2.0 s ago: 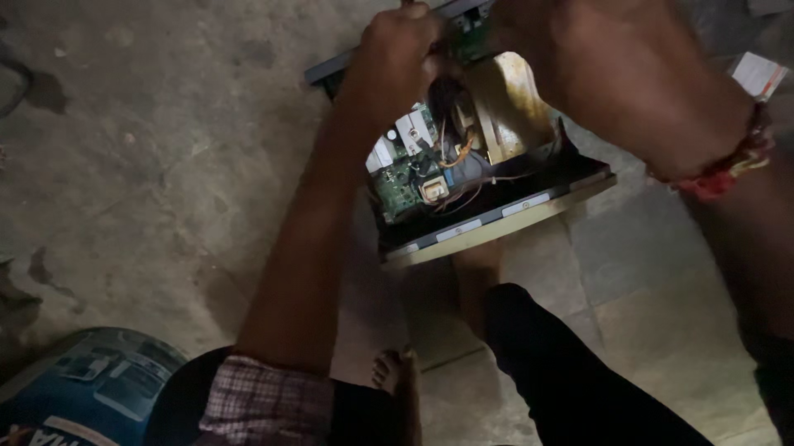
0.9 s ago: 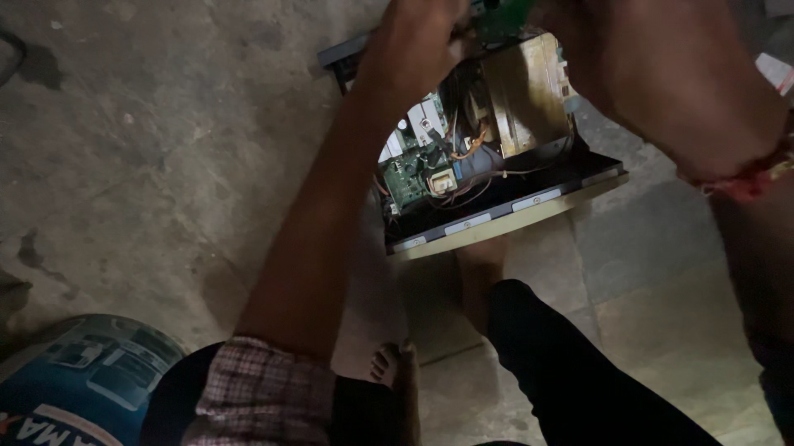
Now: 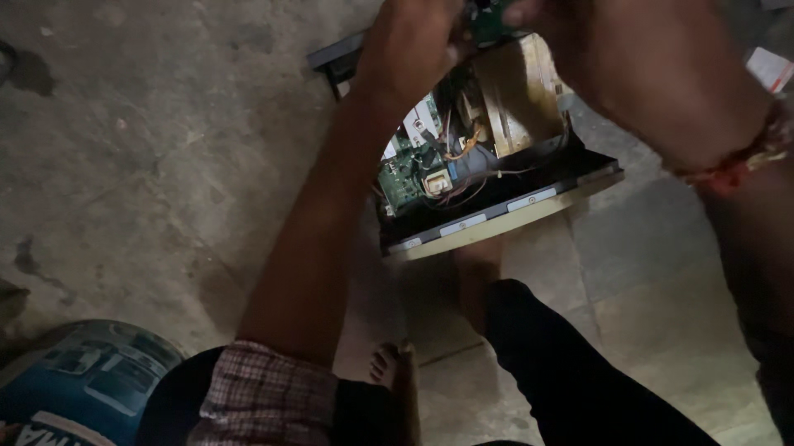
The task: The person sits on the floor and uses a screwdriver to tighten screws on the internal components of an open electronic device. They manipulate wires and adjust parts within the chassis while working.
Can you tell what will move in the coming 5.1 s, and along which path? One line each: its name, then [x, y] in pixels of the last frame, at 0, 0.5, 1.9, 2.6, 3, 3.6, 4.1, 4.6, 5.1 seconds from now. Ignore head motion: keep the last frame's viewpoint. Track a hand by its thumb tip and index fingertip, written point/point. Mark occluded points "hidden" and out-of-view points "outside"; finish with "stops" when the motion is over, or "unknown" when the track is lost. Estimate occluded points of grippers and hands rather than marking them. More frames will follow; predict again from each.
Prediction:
green-handled screwdriver with yellow shaft: [489, 20] [503, 17] [525, 104] [309, 149] [308, 137] [306, 131] [286, 144] [293, 132] [287, 151]
left hand: [448, 48]/[454, 16] [455, 43]/[455, 20] [332, 140]/[344, 125] [345, 142]/[341, 138] [355, 137]/[345, 131] [354, 132]/[349, 129] [351, 130]/[351, 128] [351, 129]/[349, 127] [350, 130]/[344, 124]
right hand: [526, 23]/[534, 8] [530, 40]/[522, 15] [562, 123]/[562, 88] [332, 151]/[303, 120] [309, 152]/[305, 120] [325, 134]/[300, 103] [297, 145]/[266, 127] [295, 134]/[277, 109] [296, 168]/[301, 140]

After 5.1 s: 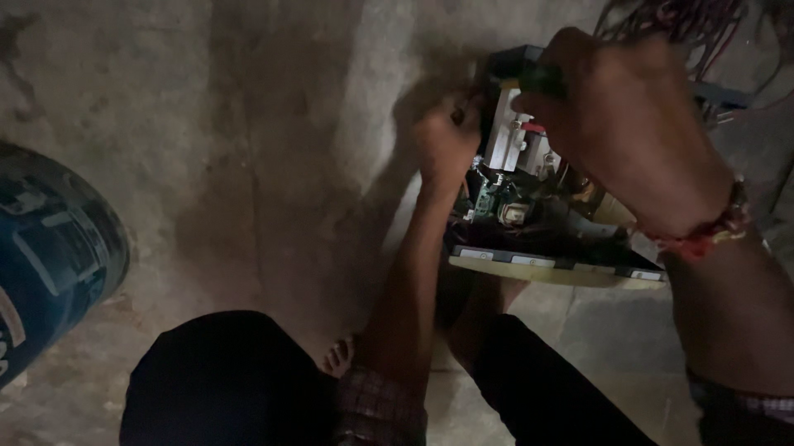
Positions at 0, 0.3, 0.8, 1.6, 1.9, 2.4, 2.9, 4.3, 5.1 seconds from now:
green-handled screwdriver with yellow shaft: [531, 78] [543, 81] [546, 78] [548, 78] [549, 78] [553, 64] [543, 66] [532, 65] [549, 69]
left hand: [475, 101]/[469, 94] [501, 100]/[518, 74] [493, 90]/[510, 70] [501, 95]/[516, 79] [515, 83]/[509, 75] [526, 82]/[510, 75] [521, 78]/[509, 72] [509, 79]/[516, 70] [498, 83]/[494, 72]
right hand: [524, 97]/[553, 77] [527, 96]/[547, 73] [523, 83]/[535, 68] [575, 110]/[544, 77] [575, 79]/[576, 72] [569, 76]/[580, 48] [571, 69]/[571, 50] [557, 74]/[554, 55] [529, 81]/[554, 44]

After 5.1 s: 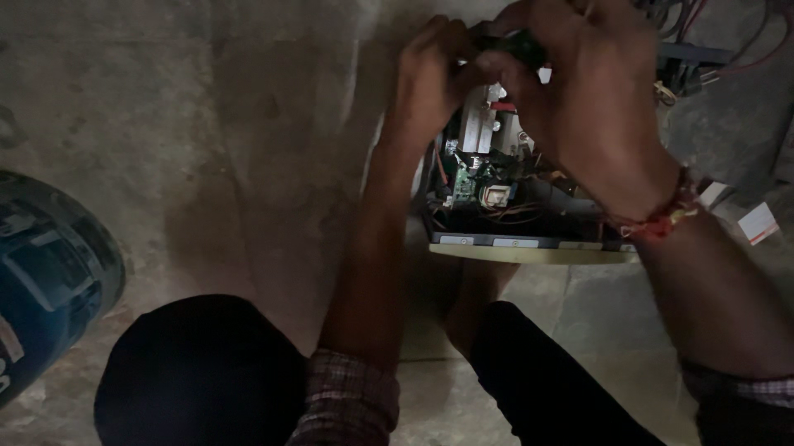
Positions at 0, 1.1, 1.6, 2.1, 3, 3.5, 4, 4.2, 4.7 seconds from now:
green-handled screwdriver with yellow shaft: [506, 47] [515, 61] [539, 74] [648, 192] [545, 303] [519, 303] [521, 299] [504, 288] [449, 296]
left hand: [473, 64]/[467, 54] [451, 71]/[464, 67] [446, 75]/[453, 56] [449, 68]/[452, 48] [417, 225]/[414, 216] [437, 224]/[430, 211] [433, 225]/[434, 219] [429, 223]/[433, 217] [422, 230]/[430, 219]
right hand: [487, 61]/[507, 20] [506, 81]/[489, 43] [521, 94]/[541, 60] [624, 199]/[689, 182] [537, 305]/[574, 300] [511, 311]/[543, 304] [519, 304]/[553, 285] [513, 297]/[546, 287] [460, 306]/[468, 298]

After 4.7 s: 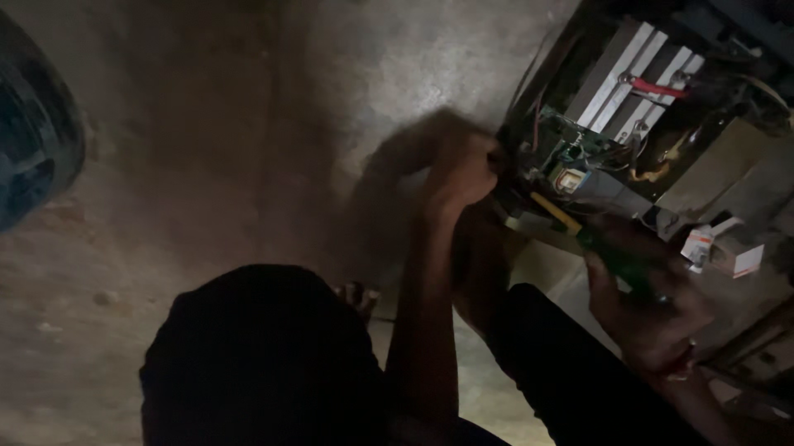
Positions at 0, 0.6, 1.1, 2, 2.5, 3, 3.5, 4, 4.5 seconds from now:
green-handled screwdriver with yellow shaft: [593, 240] [560, 235] [564, 236] [576, 191] [582, 167] [582, 184] [576, 223] [575, 210] [559, 158]
left hand: [487, 168]/[499, 158] [482, 153]/[492, 145] [490, 154]/[492, 152] [521, 158]/[512, 147] [509, 155]/[506, 143] [506, 148]/[501, 143] [502, 157]/[498, 148] [510, 174]/[503, 163] [510, 180]/[502, 167]
right hand: [586, 253]/[648, 246] [557, 255]/[565, 247] [558, 252]/[574, 249] [600, 227]/[612, 206] [559, 170]/[567, 148] [565, 189]/[580, 167] [565, 230]/[571, 206] [563, 210]/[561, 199] [544, 159]/[553, 162]

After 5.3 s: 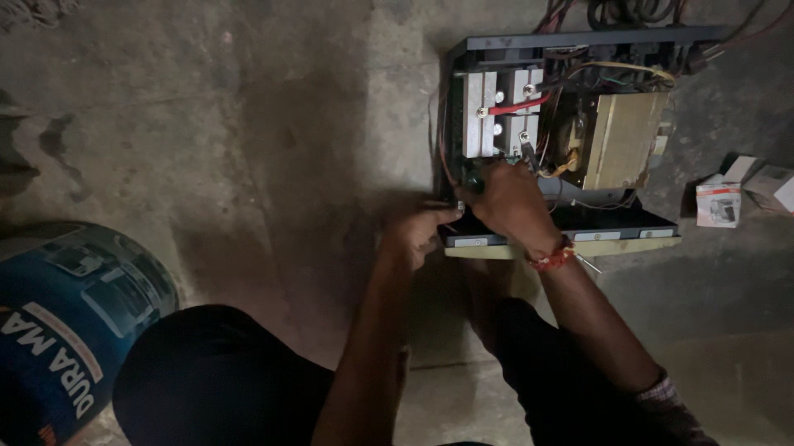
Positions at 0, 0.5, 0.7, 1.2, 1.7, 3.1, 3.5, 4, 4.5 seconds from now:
green-handled screwdriver with yellow shaft: [474, 183] [470, 182] [471, 185] [470, 183] [468, 183] [481, 203] [473, 200] [463, 198] [464, 196]
left hand: [459, 211]/[445, 212] [457, 212]/[449, 209] [456, 214]/[448, 211] [454, 213]/[451, 211] [453, 208]/[443, 208] [433, 221]/[417, 212] [439, 210]/[439, 201] [452, 213]/[451, 208] [449, 218]/[445, 215]
right hand: [459, 191]/[472, 190] [457, 193]/[472, 172] [457, 192]/[473, 183] [460, 194]/[470, 176] [460, 194]/[466, 182] [472, 208]/[469, 193] [447, 207]/[460, 187] [440, 206]/[445, 190] [441, 206]/[447, 192]

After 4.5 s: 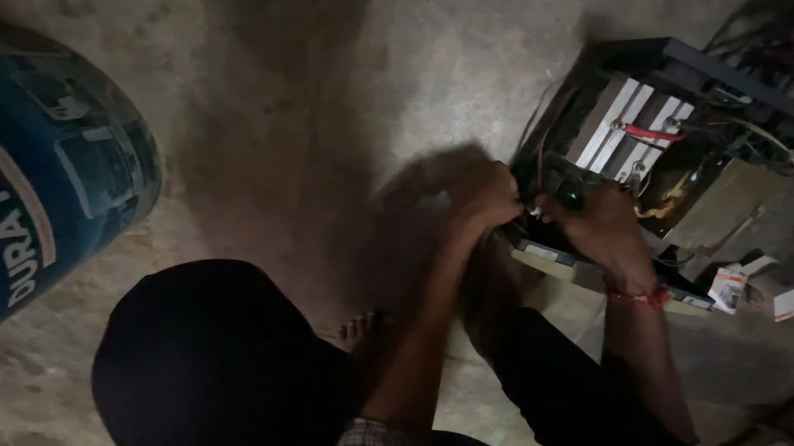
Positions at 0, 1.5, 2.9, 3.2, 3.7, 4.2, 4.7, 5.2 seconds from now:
green-handled screwdriver with yellow shaft: [567, 197] [569, 192] [575, 194] [583, 193] [572, 195] [569, 193] [572, 194] [569, 188]
left hand: [514, 205]/[509, 200] [514, 203]/[510, 198] [519, 201]/[517, 196] [534, 180]/[527, 174] [522, 183]/[522, 171] [536, 170]/[523, 164] [513, 161]/[501, 149] [534, 182]/[534, 175]
right hand: [539, 199]/[544, 183] [545, 192]/[562, 181] [547, 191]/[554, 175] [553, 187]/[566, 173] [554, 191]/[571, 183] [560, 193]/[568, 189] [556, 188]/[569, 179] [552, 194]/[567, 182]

